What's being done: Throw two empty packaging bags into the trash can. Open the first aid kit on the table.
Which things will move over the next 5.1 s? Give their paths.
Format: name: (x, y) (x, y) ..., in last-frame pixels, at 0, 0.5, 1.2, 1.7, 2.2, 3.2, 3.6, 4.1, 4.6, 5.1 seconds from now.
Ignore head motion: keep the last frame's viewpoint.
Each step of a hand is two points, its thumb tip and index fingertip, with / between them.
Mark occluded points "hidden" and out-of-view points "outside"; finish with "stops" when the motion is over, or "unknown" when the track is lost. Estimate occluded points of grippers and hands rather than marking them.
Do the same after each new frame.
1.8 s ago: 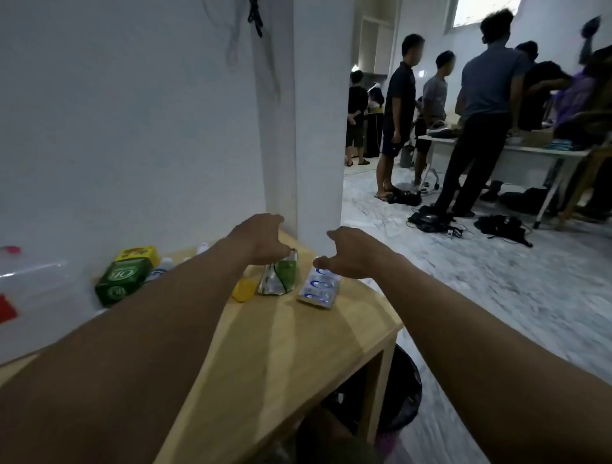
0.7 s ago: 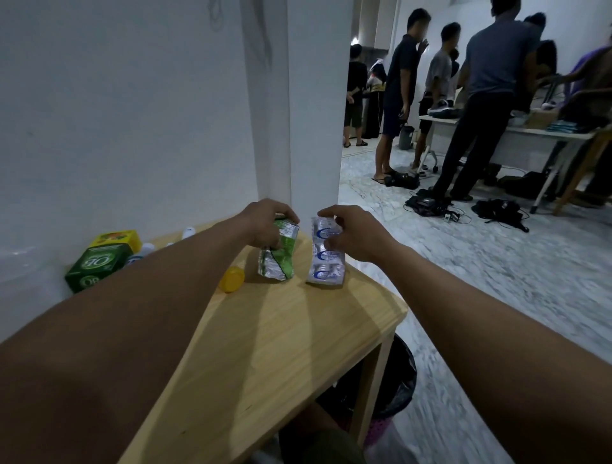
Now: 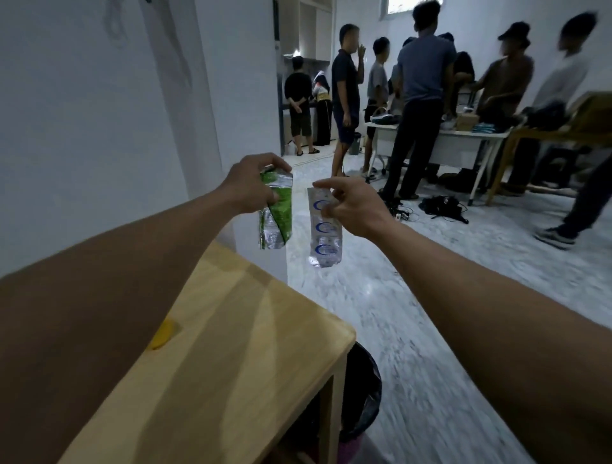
green and silver foil packet: (275, 209) (320, 246) (321, 308) (326, 362) hidden hidden hidden hidden hidden hidden
silver and blue foil packet: (325, 228) (360, 270) (352, 334) hidden hidden hidden hidden hidden hidden hidden
left hand: (275, 203)/(291, 174) (316, 238)/(329, 225) (327, 297)/(334, 293) (332, 276)/(331, 262) (263, 223)/(252, 192) outside outside outside outside outside
right hand: (326, 212)/(315, 182) (364, 257)/(356, 238) (356, 320)/(350, 307) (347, 287)/(350, 278) (300, 219)/(314, 205) outside outside outside outside outside

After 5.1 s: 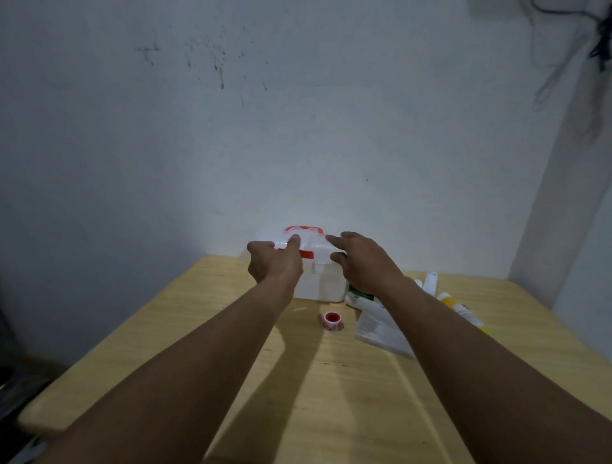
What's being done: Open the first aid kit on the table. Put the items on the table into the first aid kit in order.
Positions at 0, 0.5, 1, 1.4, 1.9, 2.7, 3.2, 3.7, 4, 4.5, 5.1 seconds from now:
white first aid kit with clear lid: (306, 265) (297, 259) (297, 257) (299, 250) stops
green and yellow carton: (361, 292) (361, 292) (361, 292) (361, 292) (361, 292) (361, 292) (361, 292) (361, 292) (365, 278) (379, 242) (368, 220)
left hand: (292, 240)/(276, 244) (286, 242)/(246, 230) (284, 213)/(245, 208) (256, 206)/(251, 189) (273, 215)/(263, 194) (274, 218)/(260, 196) (280, 218)/(263, 198) (292, 250)/(286, 237) (291, 252)/(287, 238) (289, 248)/(286, 236) (281, 247)/(277, 239)
right hand: (336, 252)/(330, 232) (333, 256)/(343, 230) (335, 234)/(349, 226) (340, 213)/(356, 200) (341, 237)/(357, 209) (346, 242)/(356, 212) (341, 238)/(356, 212) (370, 264)/(379, 262) (348, 265)/(371, 264) (363, 235)/(385, 232) (368, 208)/(381, 206)

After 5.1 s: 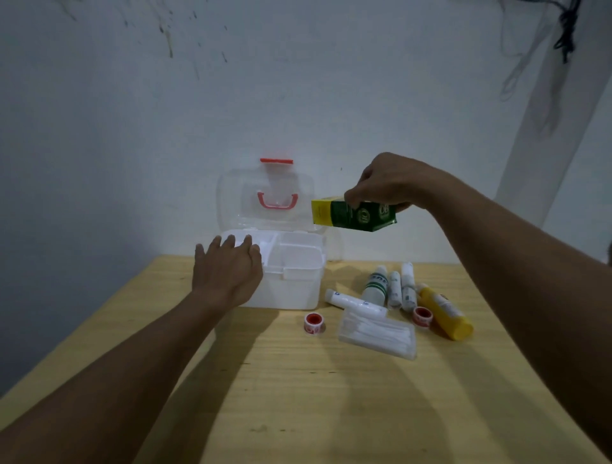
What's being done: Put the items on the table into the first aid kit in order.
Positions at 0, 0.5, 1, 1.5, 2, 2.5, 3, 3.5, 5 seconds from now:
green and yellow carton: (354, 213) (314, 242) (287, 254) (290, 266) (290, 266) (290, 266) (290, 266) (290, 266) hidden
flat clear plastic pack: (378, 334) (378, 334) (378, 334) (378, 334) (378, 334) (381, 340) (343, 233) (290, 251) (283, 256)
left hand: (252, 246)/(246, 236) (248, 246)/(242, 235) (250, 247)/(245, 236) (254, 238)/(249, 234) (264, 250)/(254, 236) (266, 248)/(255, 239) (246, 247)/(243, 236) (247, 249)/(245, 237) (254, 240)/(249, 230)
right hand: (349, 200)/(361, 197) (319, 234)/(317, 224) (291, 255)/(290, 244) (319, 238)/(313, 235) (372, 329)/(369, 310) (393, 358)/(394, 319) (350, 241)/(348, 220) (304, 256)/(307, 238) (307, 216)/(304, 222)

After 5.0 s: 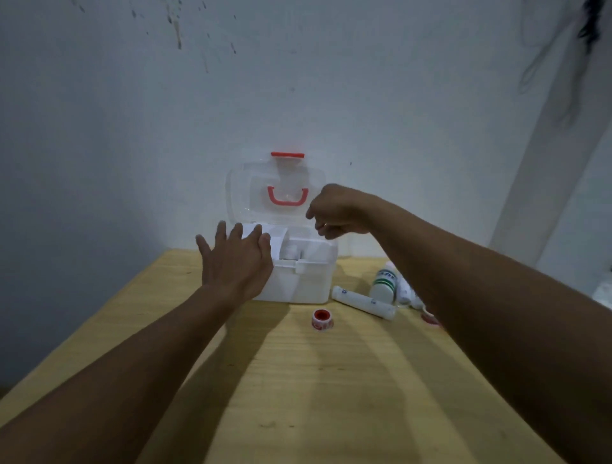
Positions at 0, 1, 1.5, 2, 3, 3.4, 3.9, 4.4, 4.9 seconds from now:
pair of white gauze rolls: (408, 294) (408, 294) (414, 296) (382, 232) (302, 257) hidden hidden hidden hidden
white bottle with green label: (384, 283) (384, 283) (384, 283) (384, 283) (384, 283) (384, 283) (384, 283) (384, 283) (364, 283)
left hand: (263, 235)/(258, 225) (276, 246)/(271, 242) (276, 246)/(271, 245) (264, 237)/(256, 227) (256, 243)/(255, 234) (257, 242)/(253, 235) (261, 239)/(260, 242) (260, 240)/(258, 253) (260, 240)/(259, 246)
right hand: (317, 211)/(313, 218) (398, 297)/(413, 284) (404, 291)/(410, 290) (373, 231)/(385, 233) (313, 256)/(304, 251) (298, 251)/(287, 257) (351, 231)/(339, 233) (362, 271)/(383, 275) (351, 271)/(361, 274)

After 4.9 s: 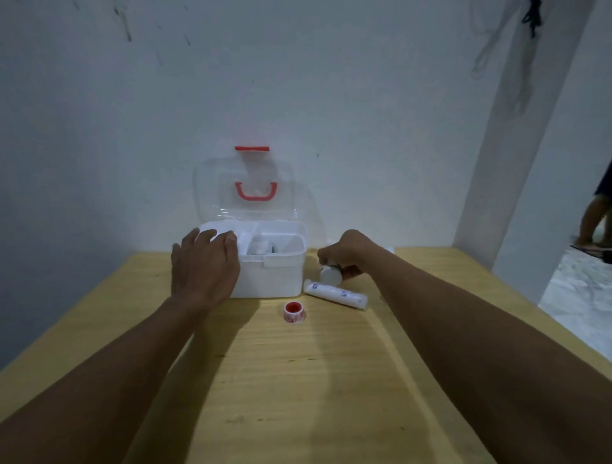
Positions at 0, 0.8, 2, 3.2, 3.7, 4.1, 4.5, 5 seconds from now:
white bottle with green label: (331, 272) (280, 221) (291, 238) stops
white gauze roll: hidden hidden (386, 277) (307, 226) hidden hidden hidden hidden
white gauze roll: (336, 294) (336, 294) (336, 294) (311, 228) (271, 246) hidden hidden hidden
left hand: (225, 235)/(228, 242) (225, 236)/(229, 239) (227, 237)/(228, 252) (224, 234)/(225, 233) (225, 238)/(225, 235) (223, 239)/(224, 235) (225, 237)/(225, 232) (249, 239)/(243, 229)
right hand: (321, 262)/(331, 263) (271, 233)/(278, 187) (385, 261)/(381, 259) (315, 233)/(306, 216) (284, 247)/(272, 239) (277, 244)/(264, 250) (271, 235)/(265, 240) (364, 231)/(358, 233)

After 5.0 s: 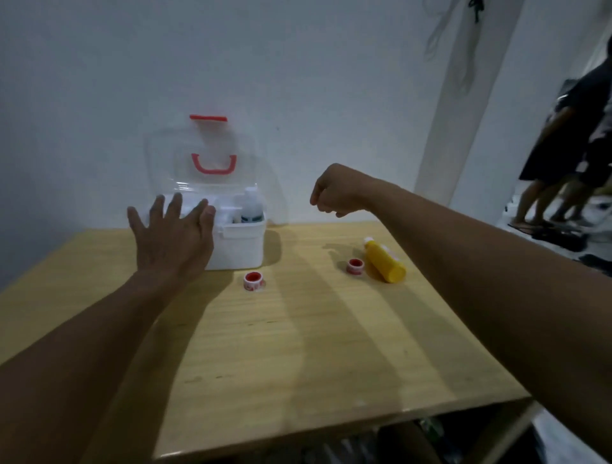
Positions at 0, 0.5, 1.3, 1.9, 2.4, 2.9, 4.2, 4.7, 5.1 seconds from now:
yellow bottle with white cap: (384, 260) (390, 266) (252, 166) (242, 212) (247, 214) (249, 213) (249, 213) hidden hidden
red and white tape roll: (356, 266) (356, 266) (356, 266) (356, 266) (356, 266) (356, 266) (201, 186) (178, 210) (174, 209)
left hand: (208, 210)/(202, 202) (209, 212)/(205, 206) (193, 213)/(189, 206) (194, 212)/(192, 210) (194, 213)/(191, 205) (197, 213)/(189, 202) (165, 218)/(154, 203) stops
right hand: (323, 204)/(318, 206) (368, 253)/(377, 239) (237, 154)/(245, 126) (241, 203)/(241, 189) (245, 205)/(245, 192) (300, 209)/(302, 205) (199, 189)/(206, 180) (178, 204)/(185, 199) (223, 204)/(217, 202)

